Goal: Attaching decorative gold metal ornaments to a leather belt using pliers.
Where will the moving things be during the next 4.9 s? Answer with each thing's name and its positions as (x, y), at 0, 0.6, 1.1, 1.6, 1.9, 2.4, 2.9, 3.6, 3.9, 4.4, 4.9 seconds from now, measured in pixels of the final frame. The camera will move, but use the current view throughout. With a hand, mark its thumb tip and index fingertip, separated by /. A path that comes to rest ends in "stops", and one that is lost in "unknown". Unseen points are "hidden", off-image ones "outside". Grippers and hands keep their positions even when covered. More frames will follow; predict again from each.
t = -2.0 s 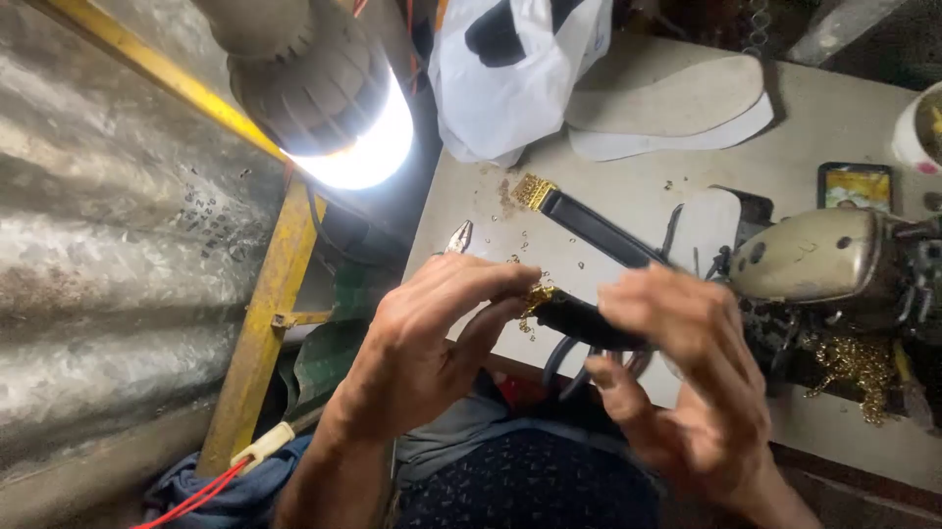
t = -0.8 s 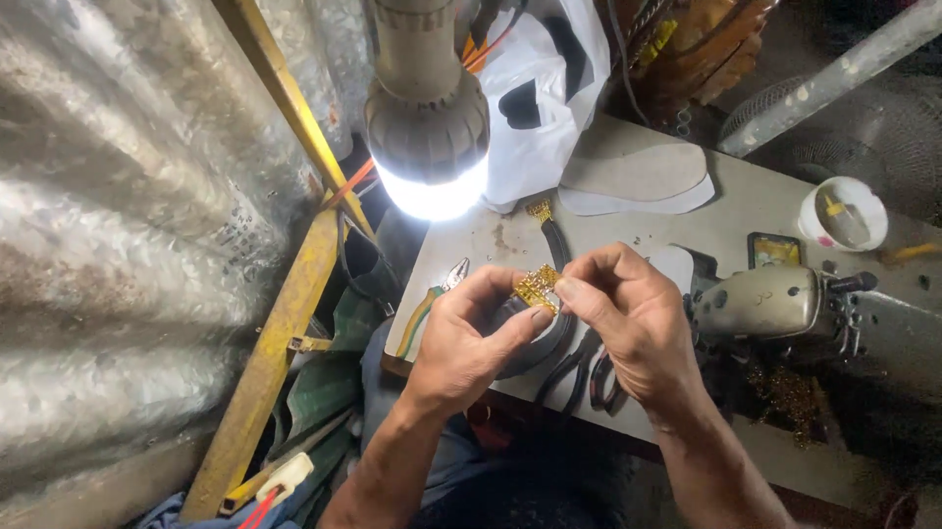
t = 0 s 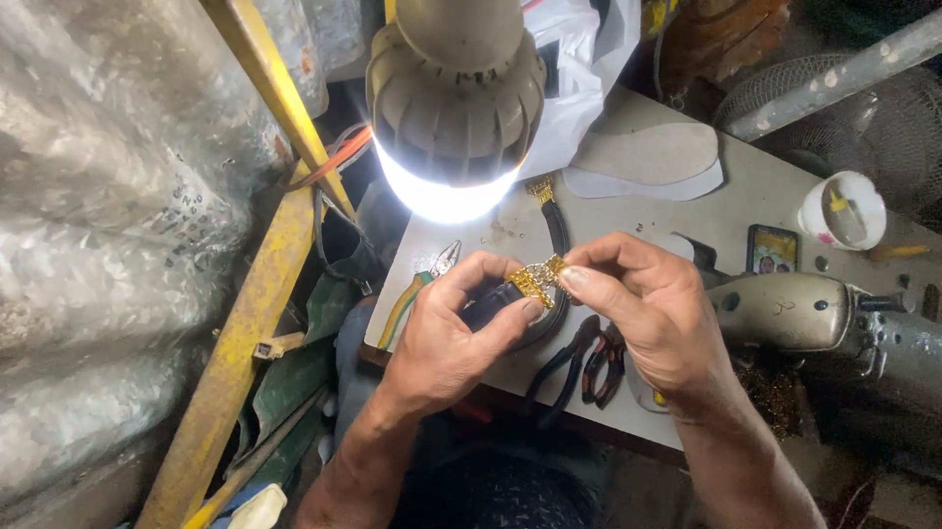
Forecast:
black leather belt with gold ends: (542, 326) (536, 326) (514, 339) (505, 340) (507, 339) (509, 338) (494, 332) (489, 335) (487, 336) stops
green and yellow pliers: (418, 287) (418, 287) (418, 287) (418, 287) (431, 290) (394, 322) (477, 417) (497, 413) stops
left hand: (537, 305)/(529, 276) (531, 299)/(526, 274) (530, 300)/(509, 246) (443, 337)/(417, 305) (445, 321)/(422, 281) (407, 349)/(389, 326) (510, 444)/(522, 435) (521, 440)/(539, 442) (521, 437)/(538, 433) (510, 442)/(530, 447) (512, 443)/(532, 439)
right hand: (572, 272)/(558, 273) (566, 271)/(558, 270) (570, 264)/(558, 265) (576, 264)/(568, 243) (574, 276)/(566, 251) (578, 291)/(564, 266) (560, 321)/(570, 293) (555, 338)/(564, 318) (556, 342)/(564, 323) (557, 348)/(565, 326) (558, 343)/(560, 319)

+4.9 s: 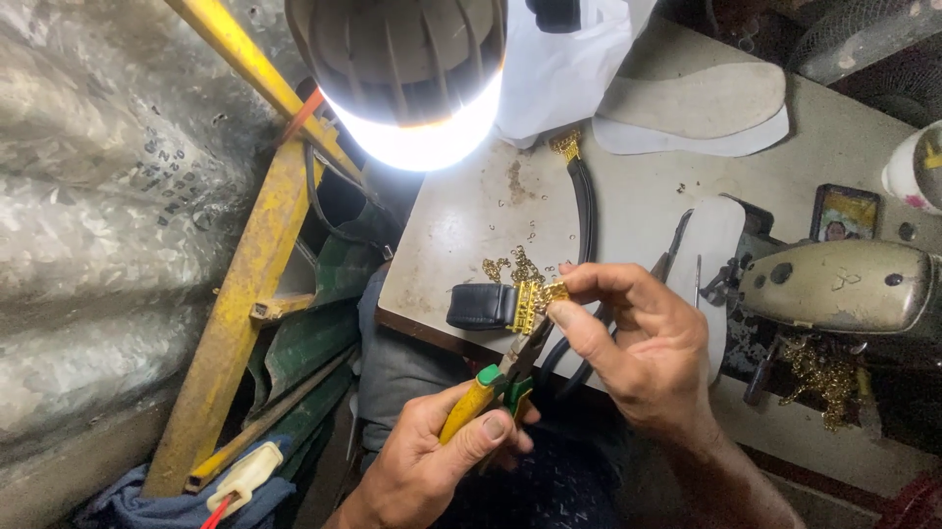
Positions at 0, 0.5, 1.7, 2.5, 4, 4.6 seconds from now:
black leather belt with gold ends: (478, 307) (524, 322) (544, 305) (517, 300) (532, 274) (525, 274)
green and yellow pliers: (500, 385) (414, 293) hidden hidden (422, 268) (422, 268)
left hand: (505, 417)/(532, 414) (435, 321)/(414, 317) (532, 281)/(521, 262) (526, 254)/(504, 209) (560, 254)/(544, 203) (554, 253)/(537, 201)
right hand: (561, 314)/(565, 288) (615, 246)/(602, 218) (565, 245)/(576, 264) (555, 207)/(555, 224) (589, 225)/(598, 231) (591, 218)/(592, 230)

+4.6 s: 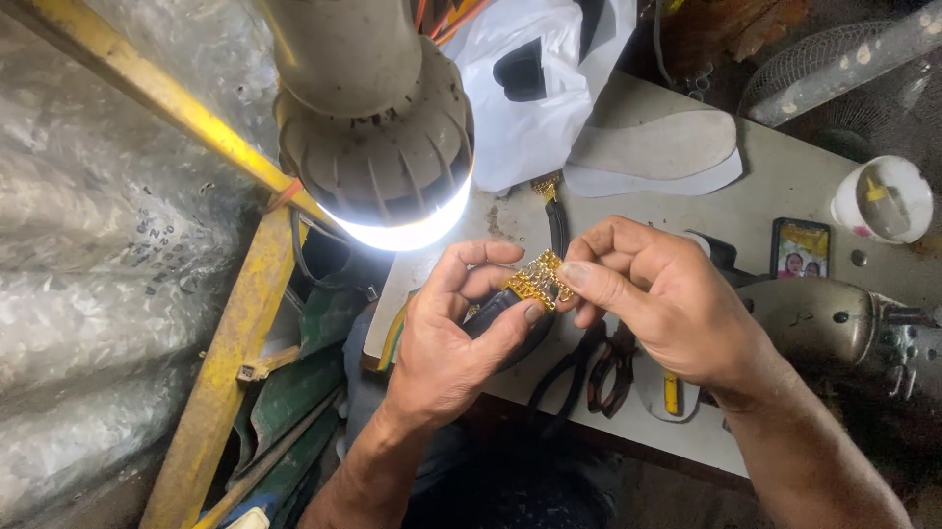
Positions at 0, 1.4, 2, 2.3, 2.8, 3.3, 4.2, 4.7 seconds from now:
black leather belt with gold ends: (508, 326) (538, 315) (583, 322) (557, 323) (596, 354) (579, 408) (561, 414) (561, 406)
bunched gold chain: hidden hidden (512, 310) (512, 310) (512, 310) (512, 310) (514, 300) (545, 298)
left hand: (534, 307)/(516, 257) (534, 299)/(517, 239) (481, 397)/(481, 385) (510, 378)/(513, 362) (498, 388)/(509, 370) (475, 358)/(491, 334) (534, 319)/(527, 318) (565, 294)/(557, 293)
right hand: (566, 271)/(569, 281) (642, 264)/(628, 269) (708, 239)/(701, 239) (757, 286)/(727, 269) (799, 343)/(743, 336) (744, 419)/(765, 434) (698, 407)/(702, 402) (690, 406)/(693, 402)

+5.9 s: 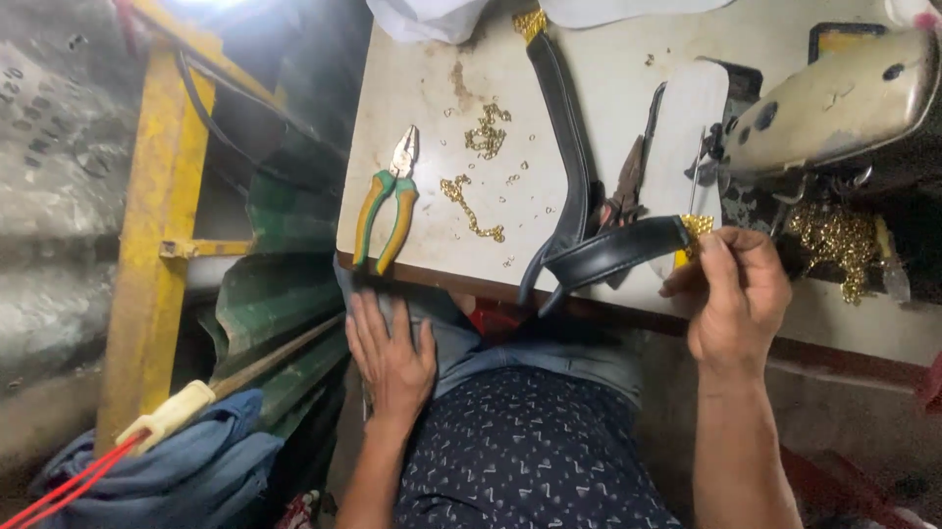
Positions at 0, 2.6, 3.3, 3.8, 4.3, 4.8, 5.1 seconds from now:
black leather belt with gold ends: (567, 262) (562, 261) (651, 282) (630, 269) (627, 252) (617, 218) (617, 218)
left hand: (424, 324)/(398, 298) (467, 307)/(442, 277) (643, 344)/(641, 307) (644, 325)/(640, 293) (624, 308)/(629, 306) (639, 320)/(652, 254) (646, 329)/(631, 246)
right hand: (707, 240)/(711, 241) (735, 224)/(712, 228) (784, 210)/(771, 228) (583, 181)/(588, 189) (556, 175)/(567, 175) (673, 341)/(652, 319) (628, 363)/(646, 378)

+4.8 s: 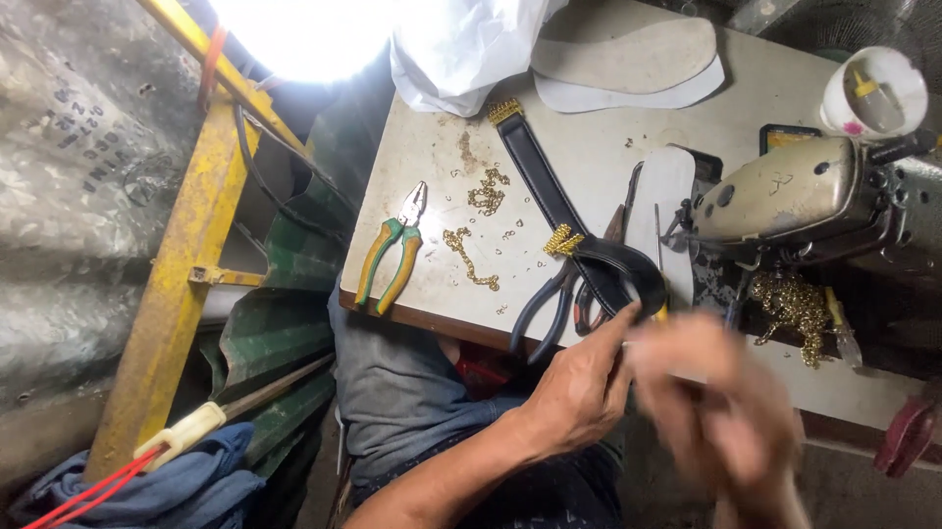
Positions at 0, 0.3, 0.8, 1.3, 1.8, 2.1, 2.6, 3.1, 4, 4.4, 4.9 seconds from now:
short gold chain strand: (468, 262) (468, 262) (468, 262) (468, 262) (468, 262) (465, 252) (474, 241) (502, 226) (528, 213) (543, 227) (539, 226)
left hand: (624, 364)/(635, 305) (630, 373)/(616, 297) (590, 404)/(587, 353) (416, 358)/(380, 333) (411, 354)/(380, 332) (401, 355)/(390, 335) (382, 353)/(393, 333) (490, 299)/(482, 285) (478, 332)/(505, 310) (448, 307)/(457, 282) (483, 346)/(477, 276)
right hand: (656, 374)/(637, 354) (611, 414)/(628, 430) (620, 407)/(632, 426) (500, 338)/(493, 309) (454, 237)/(458, 227) (477, 224)/(481, 210) (492, 208)/(485, 193) (523, 210)/(520, 192) (559, 207)/(560, 191) (571, 217)/(572, 200) (577, 223)/(581, 205)

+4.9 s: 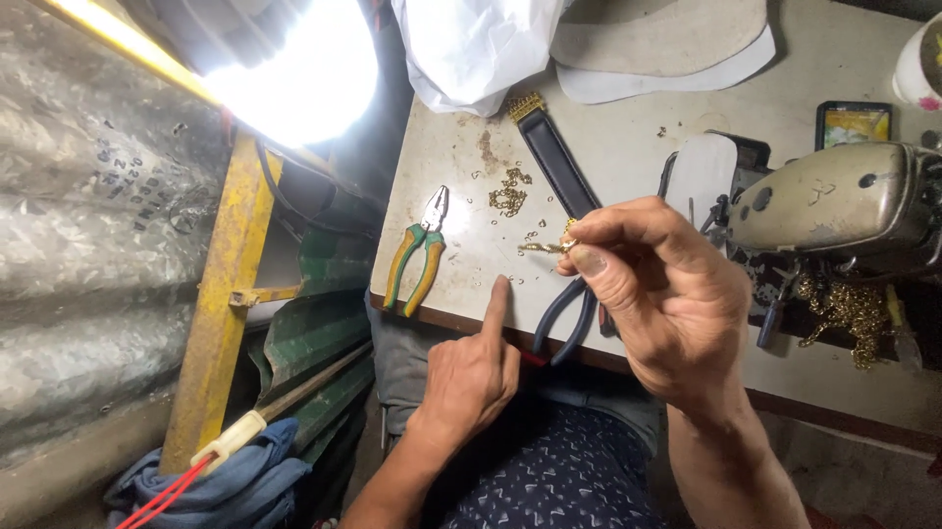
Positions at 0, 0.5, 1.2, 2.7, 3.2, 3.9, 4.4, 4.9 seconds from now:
short gold chain strand: (548, 247) (557, 248) (569, 243) (491, 214) (475, 210) (459, 211) (465, 213) (473, 212)
left hand: (505, 347)/(498, 279) (510, 304)/(509, 260) (461, 238)/(481, 193) (457, 220)/(473, 198) (447, 216)/(450, 208) (423, 213)/(417, 197) (434, 213)/(425, 203) (433, 213)/(430, 201)
right hand: (579, 257)/(583, 239) (599, 261)/(601, 244) (621, 256)/(622, 239) (503, 211)/(496, 183) (464, 214)/(478, 164) (443, 217)/(438, 195) (454, 214)/(452, 205) (462, 210)/(460, 207)

